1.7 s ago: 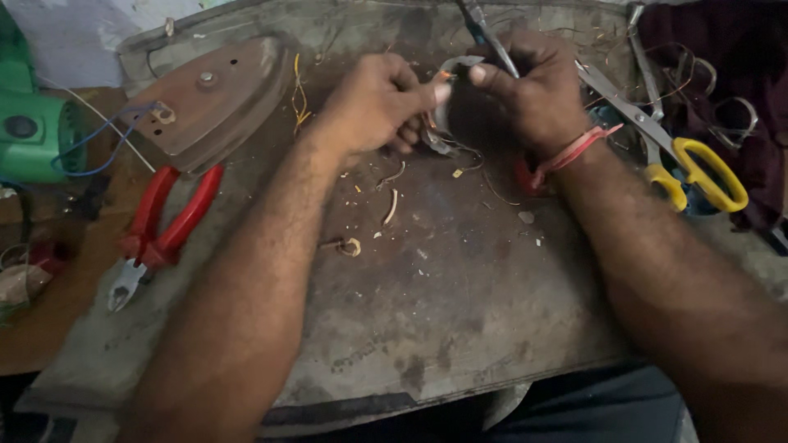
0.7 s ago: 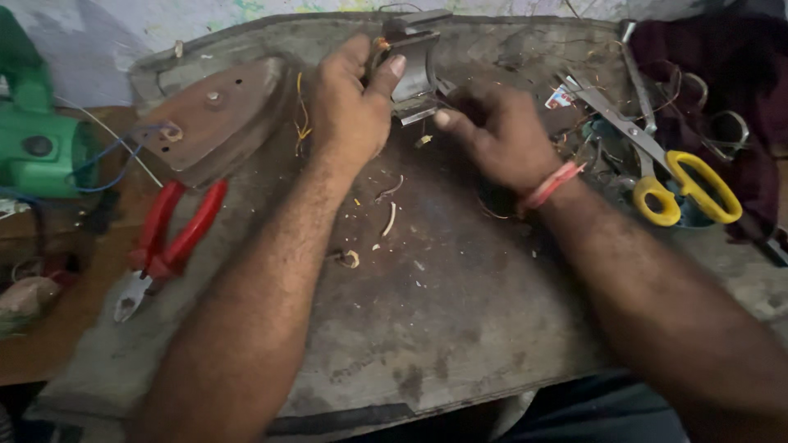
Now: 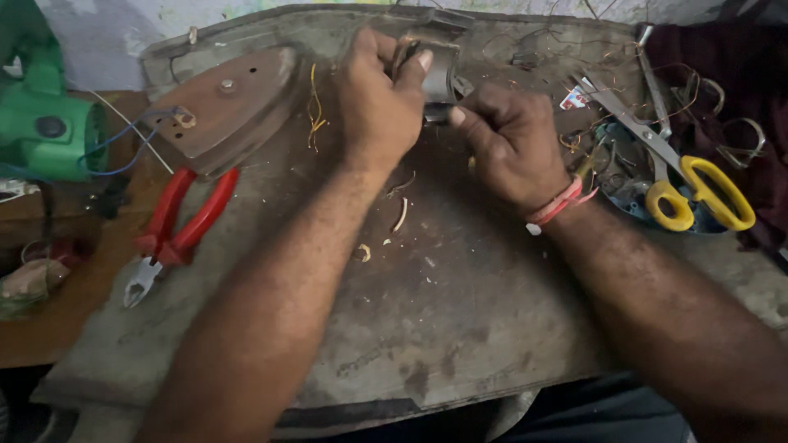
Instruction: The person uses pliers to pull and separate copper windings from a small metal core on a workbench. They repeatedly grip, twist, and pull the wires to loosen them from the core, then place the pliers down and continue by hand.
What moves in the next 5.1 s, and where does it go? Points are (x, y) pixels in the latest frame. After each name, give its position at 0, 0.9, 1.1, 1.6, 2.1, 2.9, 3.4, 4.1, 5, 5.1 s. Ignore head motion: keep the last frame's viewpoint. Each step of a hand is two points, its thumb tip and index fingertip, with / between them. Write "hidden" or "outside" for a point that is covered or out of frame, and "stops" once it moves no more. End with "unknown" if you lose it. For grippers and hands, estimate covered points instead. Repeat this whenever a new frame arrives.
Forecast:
small curved metal core with copper windings: (431, 79) (439, 97) (442, 100) (433, 120) (429, 123) (412, 125) (411, 117) (403, 95) (398, 101) (392, 102)
blue-handled long-nose pliers: (465, 90) (465, 90) (465, 90) (465, 90) (465, 90) (465, 90) (483, 111) (483, 77) (464, 96) (465, 101)
left hand: (425, 57)/(401, 59) (439, 81)/(427, 50) (428, 98)/(425, 61) (447, 109)/(419, 61) (446, 113)/(424, 73) (428, 117)/(409, 90) (423, 107)/(403, 82) (407, 75)/(377, 58) (418, 75)/(401, 54) (418, 78)/(399, 54)
right hand: (457, 111)/(467, 126) (501, 79)/(491, 77) (502, 70)/(495, 70) (466, 96)/(490, 106) (503, 78)/(524, 84) (522, 78)/(524, 80) (484, 139)/(510, 123) (489, 108)/(501, 96) (476, 116)/(480, 141) (476, 112)/(468, 148)

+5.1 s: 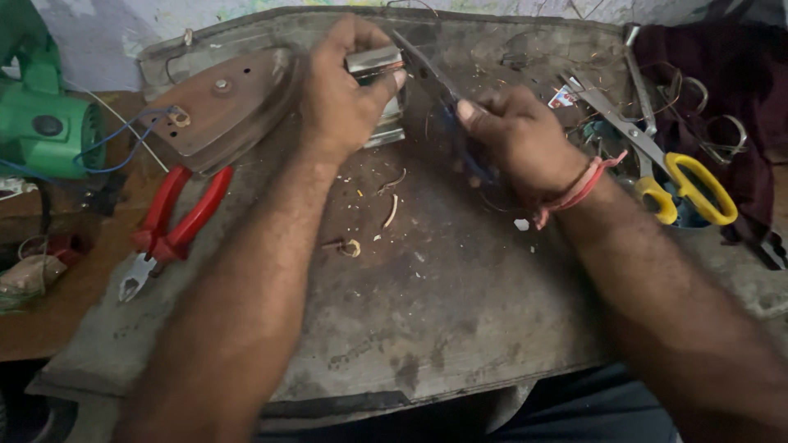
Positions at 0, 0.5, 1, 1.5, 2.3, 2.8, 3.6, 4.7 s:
small curved metal core with copper windings: (380, 98) (385, 87) (389, 89) (387, 94) (390, 94) (382, 94) (378, 83) (382, 76)
left hand: (406, 74)/(387, 51) (365, 25)/(367, 25) (384, 26)/(369, 40) (389, 33)/(371, 39) (388, 31)/(370, 39) (383, 25)/(365, 37) (353, 20)/(358, 36) (346, 12)/(354, 25)
right hand: (463, 108)/(456, 144) (481, 90)/(472, 141) (459, 110)/(462, 129) (447, 109)/(443, 141) (449, 115)/(452, 129) (435, 126)/(450, 119) (476, 93)/(464, 144) (475, 91)/(463, 145)

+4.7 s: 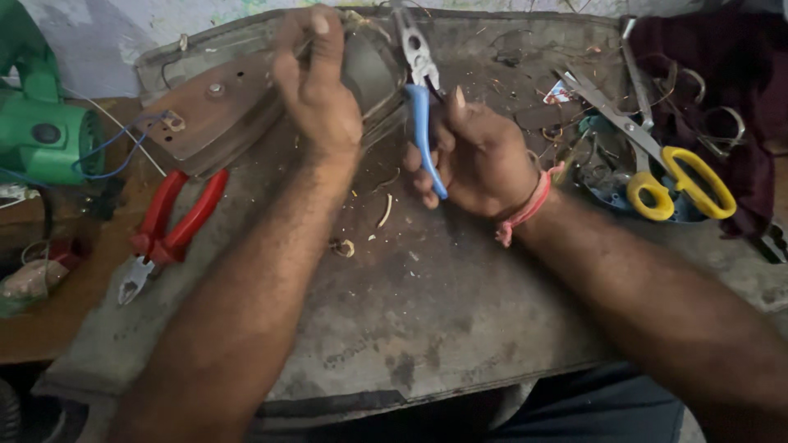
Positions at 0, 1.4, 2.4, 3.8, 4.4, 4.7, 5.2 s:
small curved metal core with copper windings: (364, 76) (299, 56) (372, 93) (450, 125) (440, 127) (434, 126) (431, 124)
blue-handled long-nose pliers: (424, 81) (412, 100) (502, 42) (475, 44) (481, 58) (478, 57) (466, 58)
left hand: (323, 14)/(335, 26) (229, 1)/(258, 8) (375, 51)/(358, 27) (439, 119)/(427, 108) (432, 117)/(420, 101) (426, 114)/(417, 98) (423, 102)/(426, 71)
right hand: (459, 89)/(448, 143) (433, 110)/(428, 149) (519, 67)/(501, 88) (470, 90)/(482, 69) (487, 87)/(483, 84) (489, 83)/(482, 87) (479, 83)/(478, 90)

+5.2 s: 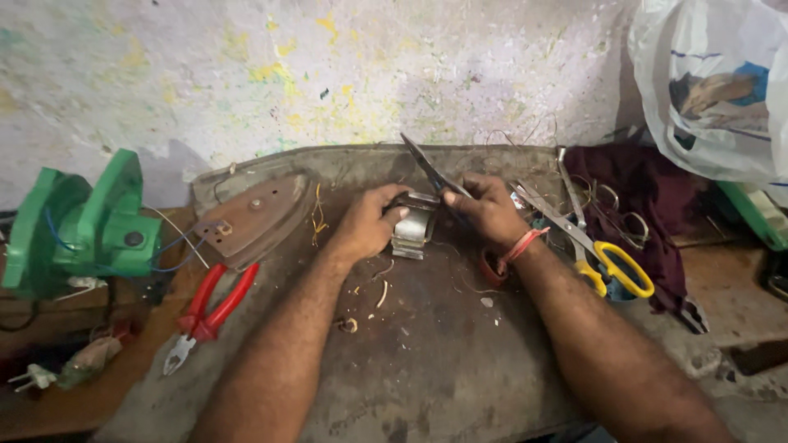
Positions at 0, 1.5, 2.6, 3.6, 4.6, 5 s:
blue-handled long-nose pliers: (437, 181) (469, 216) (461, 228) (455, 272) (452, 279) (452, 279)
left hand: (408, 209)/(409, 188) (404, 223)/(406, 199) (404, 221)/(406, 199) (406, 226)/(408, 199) (410, 230)/(409, 207) (413, 231)/(409, 209)
right hand: (447, 198)/(447, 202) (481, 246)/(478, 208) (489, 249)/(490, 224) (450, 322)/(472, 296) (531, 297)/(501, 282) (527, 295)/(496, 271)

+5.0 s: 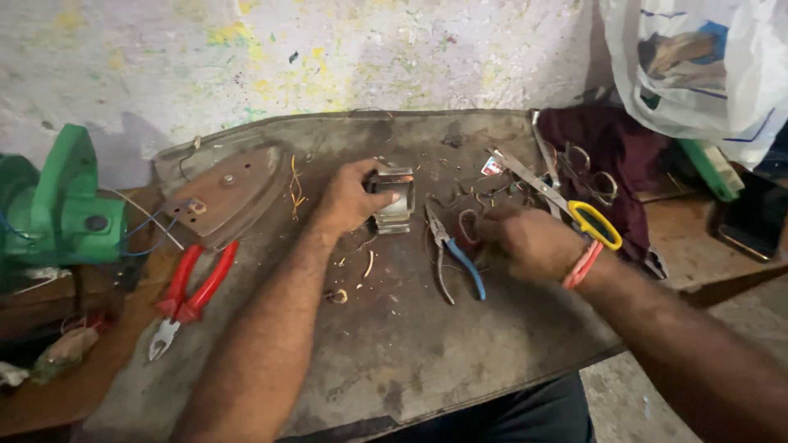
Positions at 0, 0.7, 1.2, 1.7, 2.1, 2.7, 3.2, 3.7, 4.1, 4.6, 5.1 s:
small yellow-handled screwdriver: (495, 217) (495, 189) (438, 198) (435, 194) (414, 176) (414, 185) (407, 181) (404, 189) (410, 183) (404, 198) (460, 196)
left hand: (395, 198)/(389, 176) (398, 198)/(384, 168) (402, 196)/(389, 167) (400, 196)/(388, 167) (394, 193)/(386, 170) (397, 192)/(384, 167) (397, 190)/(383, 168) (394, 188)/(381, 164) (396, 189)/(379, 166) (388, 185)/(373, 157) (394, 186)/(386, 155)
right hand: (511, 253)/(480, 232) (495, 204)/(500, 176) (436, 208)/(428, 192) (437, 202)/(433, 189) (430, 173)/(431, 170) (426, 193)/(422, 184) (429, 196)/(412, 181) (416, 222)/(408, 198) (414, 193)/(415, 180) (395, 208)/(406, 198) (463, 205)/(468, 178)

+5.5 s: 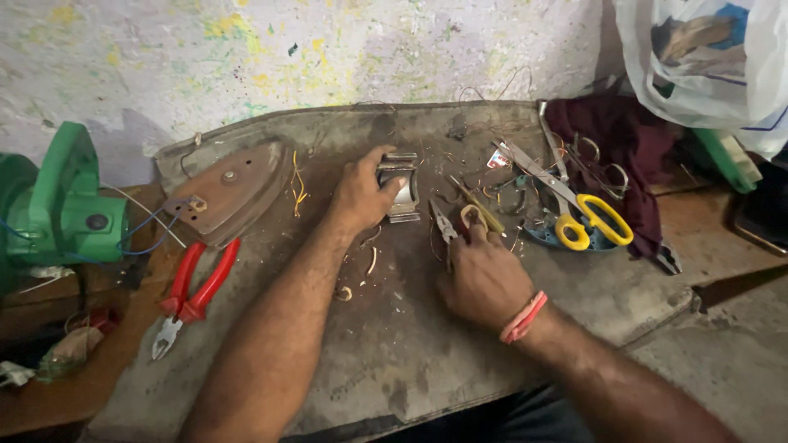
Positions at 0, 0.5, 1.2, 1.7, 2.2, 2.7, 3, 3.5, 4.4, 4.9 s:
small curved metal core with copper windings: (399, 188) (401, 186) (398, 190) (399, 189) (400, 189) (399, 189) (395, 179) (397, 182) (382, 164) (395, 173)
blue-handled long-nose pliers: (449, 239) (470, 201) (461, 187) (447, 186) (453, 194) (467, 215) (487, 233) (488, 263) (499, 233) (504, 218)
left hand: (402, 179)/(393, 148) (404, 179)/(392, 150) (406, 180)/(389, 159) (407, 177)/(391, 157) (404, 177)/(392, 159) (407, 175)/(393, 159) (400, 165)/(384, 147) (403, 167)/(382, 152) (380, 151)/(366, 139) (395, 159)/(378, 150)
right hand: (444, 272)/(461, 246) (495, 235)/(472, 225) (467, 231)/(484, 208) (462, 216)/(472, 198) (445, 204)/(464, 208) (486, 213)/(469, 229) (496, 258)/(500, 242) (499, 292)/(512, 295) (419, 173)/(416, 159) (418, 145)/(410, 144)

